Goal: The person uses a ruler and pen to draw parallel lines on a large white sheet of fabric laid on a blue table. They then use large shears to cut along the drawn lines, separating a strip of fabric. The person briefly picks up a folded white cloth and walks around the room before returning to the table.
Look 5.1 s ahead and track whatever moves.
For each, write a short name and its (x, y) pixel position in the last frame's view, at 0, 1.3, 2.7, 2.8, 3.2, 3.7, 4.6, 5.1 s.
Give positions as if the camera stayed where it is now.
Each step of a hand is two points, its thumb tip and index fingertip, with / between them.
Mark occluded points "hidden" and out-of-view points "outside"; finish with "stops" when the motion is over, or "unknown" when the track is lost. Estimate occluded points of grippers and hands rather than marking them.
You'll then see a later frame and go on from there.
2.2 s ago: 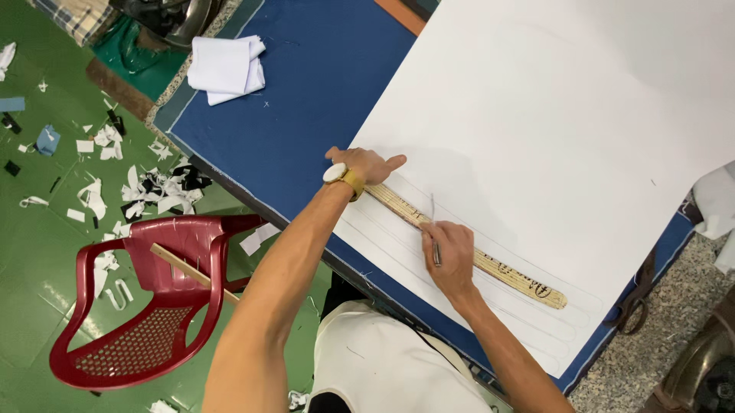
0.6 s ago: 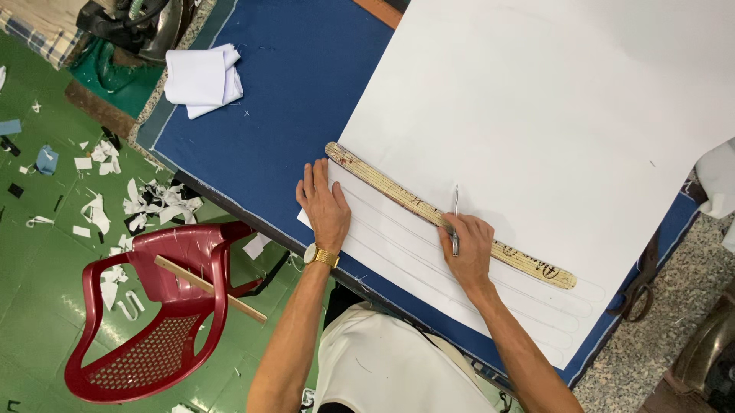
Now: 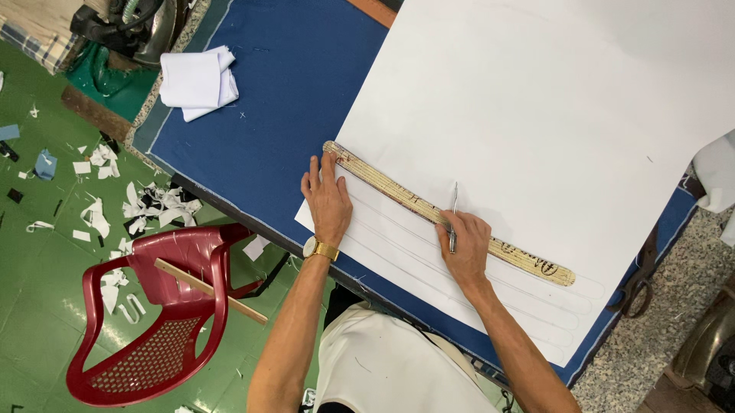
silver pen: (454, 218) (454, 221) (402, 166) (385, 153) (356, 138) (440, 219) (418, 230) (325, 189)
left hand: (341, 178)/(327, 150) (359, 178)/(328, 153) (367, 172)/(331, 152) (367, 172)/(326, 147) (365, 175)/(328, 148) (367, 172)/(352, 165) (344, 177)/(348, 177) (378, 188)/(354, 171)
right hand: (439, 227)/(441, 214) (439, 231)/(441, 219) (397, 164)/(390, 163) (377, 150)/(371, 152) (339, 137)/(338, 139) (434, 213)/(429, 203) (407, 219)/(407, 212) (319, 176)/(321, 168)

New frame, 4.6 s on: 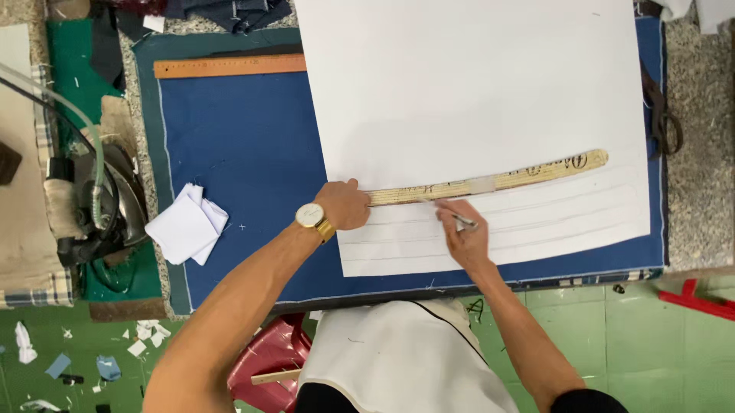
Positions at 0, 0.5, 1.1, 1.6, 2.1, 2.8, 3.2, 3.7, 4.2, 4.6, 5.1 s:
curved wooden ruler: (469, 187) (467, 187) (468, 187) (466, 186) (422, 142) (407, 105) (405, 111) (345, 127) (344, 125) (175, 33) outside
silver pen: (452, 213) (357, 236) (379, 233) (505, 291) (510, 310) (553, 291) (599, 237) (603, 143) (544, 154) (541, 176) (540, 219)
left hand: (359, 212)/(360, 210) (395, 204)/(362, 201) (390, 202)/(359, 205) (364, 210)/(365, 195) (343, 161)/(348, 155) (344, 145)/(343, 119) (351, 147)/(351, 125) (295, 173)/(294, 155) (294, 165)/(301, 160) (130, 107)/(139, 96) outside
right hand: (437, 211)/(432, 205) (342, 230)/(339, 223) (364, 228)/(365, 223) (500, 288)/(498, 278) (503, 310)/(504, 298) (550, 293)/(556, 279) (604, 248)/(607, 232) (609, 152)/(612, 137) (547, 161)/(545, 146) (540, 182)/(536, 169) (534, 222)/(535, 208)

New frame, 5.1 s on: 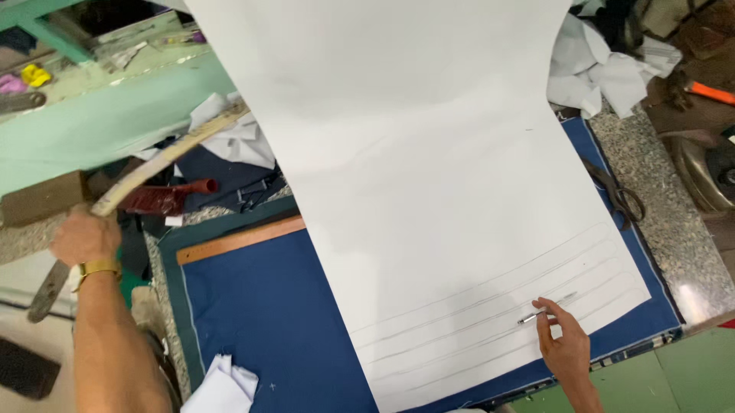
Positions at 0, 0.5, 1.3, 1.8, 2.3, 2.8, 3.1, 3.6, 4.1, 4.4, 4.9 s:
curved wooden ruler: (129, 184) (176, 131) (198, 131) (198, 131) (198, 131) (198, 131) (198, 131) hidden hidden hidden hidden
silver pen: (546, 310) (397, 308) (289, 300) stops
small purple lighter: hidden (186, 37) (186, 37) (186, 37) (192, 34) (423, 267) (583, 348) hidden hidden hidden hidden
left hand: (113, 209)/(90, 219) (175, 128)/(162, 115) (330, 332)/(315, 321) (219, 171)/(210, 159) (187, 61)/(179, 28) (418, 271)/(414, 254) (546, 365)/(541, 336) (515, 316)/(502, 307) (512, 313)/(499, 305) (511, 319)/(480, 298) (459, 329)/(427, 310)
right hand: (541, 318)/(537, 302) (396, 310)/(388, 300) (573, 298)/(567, 285) (640, 344)/(637, 333) (589, 362)/(588, 347) (438, 285)/(426, 265) (579, 356)/(567, 341) outside outside outside (645, 227)/(633, 215)

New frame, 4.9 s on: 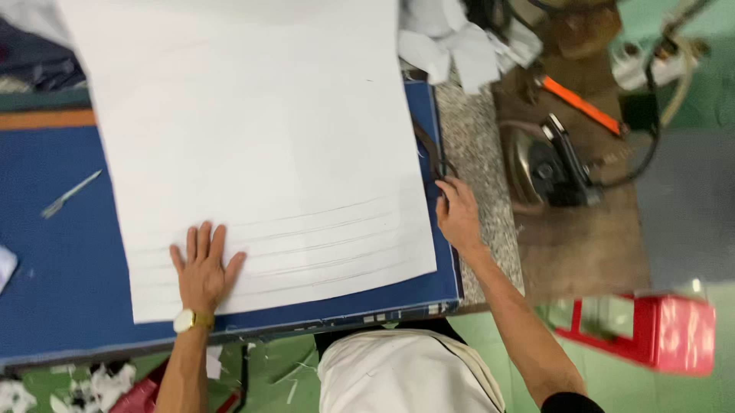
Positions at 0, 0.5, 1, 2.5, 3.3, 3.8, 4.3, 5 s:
large white fabric sheet: (258, 115) (272, 111) (244, 101) (285, 224) stops
large dark shears: (434, 155) (434, 155) (434, 155) (472, 172) (431, 289) stops
left hand: (245, 253)/(221, 228) (165, 269)/(129, 277) (109, 236)/(98, 239) (323, 285)/(292, 280) (323, 284)/(292, 279) (339, 287)/(314, 279) stops
right hand: (442, 193)/(439, 181) (421, 205)/(435, 185) (372, 221)/(397, 203) (484, 217)/(480, 187) (464, 302)/(448, 285) (464, 305)/(450, 286) (465, 307)/(446, 292) (469, 306)/(450, 295)

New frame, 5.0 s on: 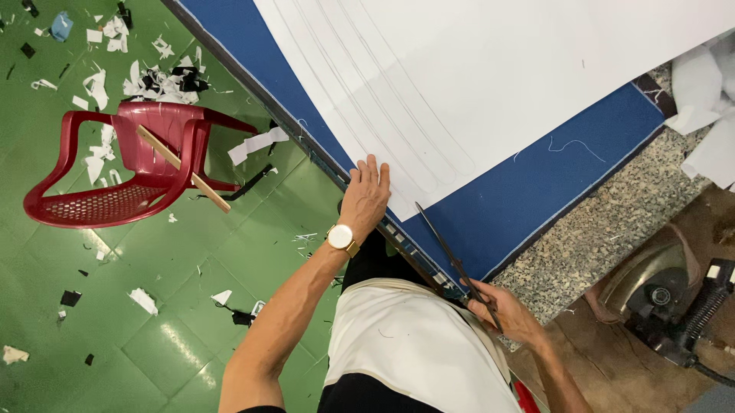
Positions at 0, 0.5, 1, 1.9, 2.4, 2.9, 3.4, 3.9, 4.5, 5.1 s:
large dark shears: (456, 264) (459, 273) (464, 270) (451, 254) stops
left hand: (386, 187)/(383, 163) (386, 187)/(384, 164) (387, 193)/(378, 166) (381, 188)/(369, 169) stops
right hand: (469, 302)/(459, 281) (474, 309)/(461, 292) (480, 307)/(468, 297) (460, 292)/(461, 271) (463, 284)/(465, 266) (458, 285)/(461, 264) (460, 287)/(463, 269) stops

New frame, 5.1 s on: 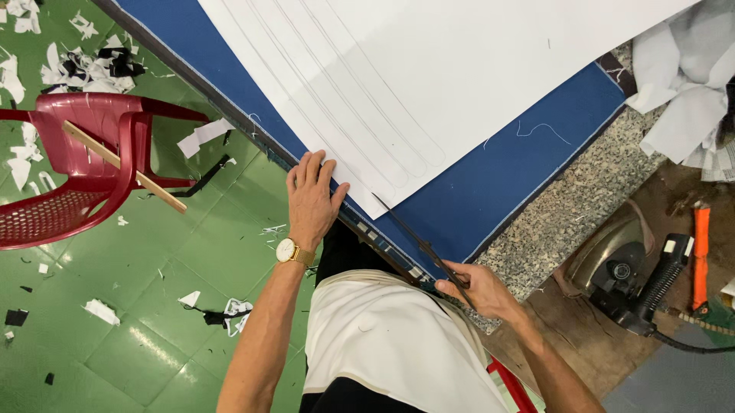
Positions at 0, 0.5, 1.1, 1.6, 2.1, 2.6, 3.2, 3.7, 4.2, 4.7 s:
right hand: (434, 284)/(438, 264) (436, 286)/(442, 266) (435, 286)/(441, 267) (440, 283)/(435, 266) (447, 277)/(441, 263) (440, 284)/(435, 266) (434, 289)/(436, 267) (430, 285)/(433, 264) stops

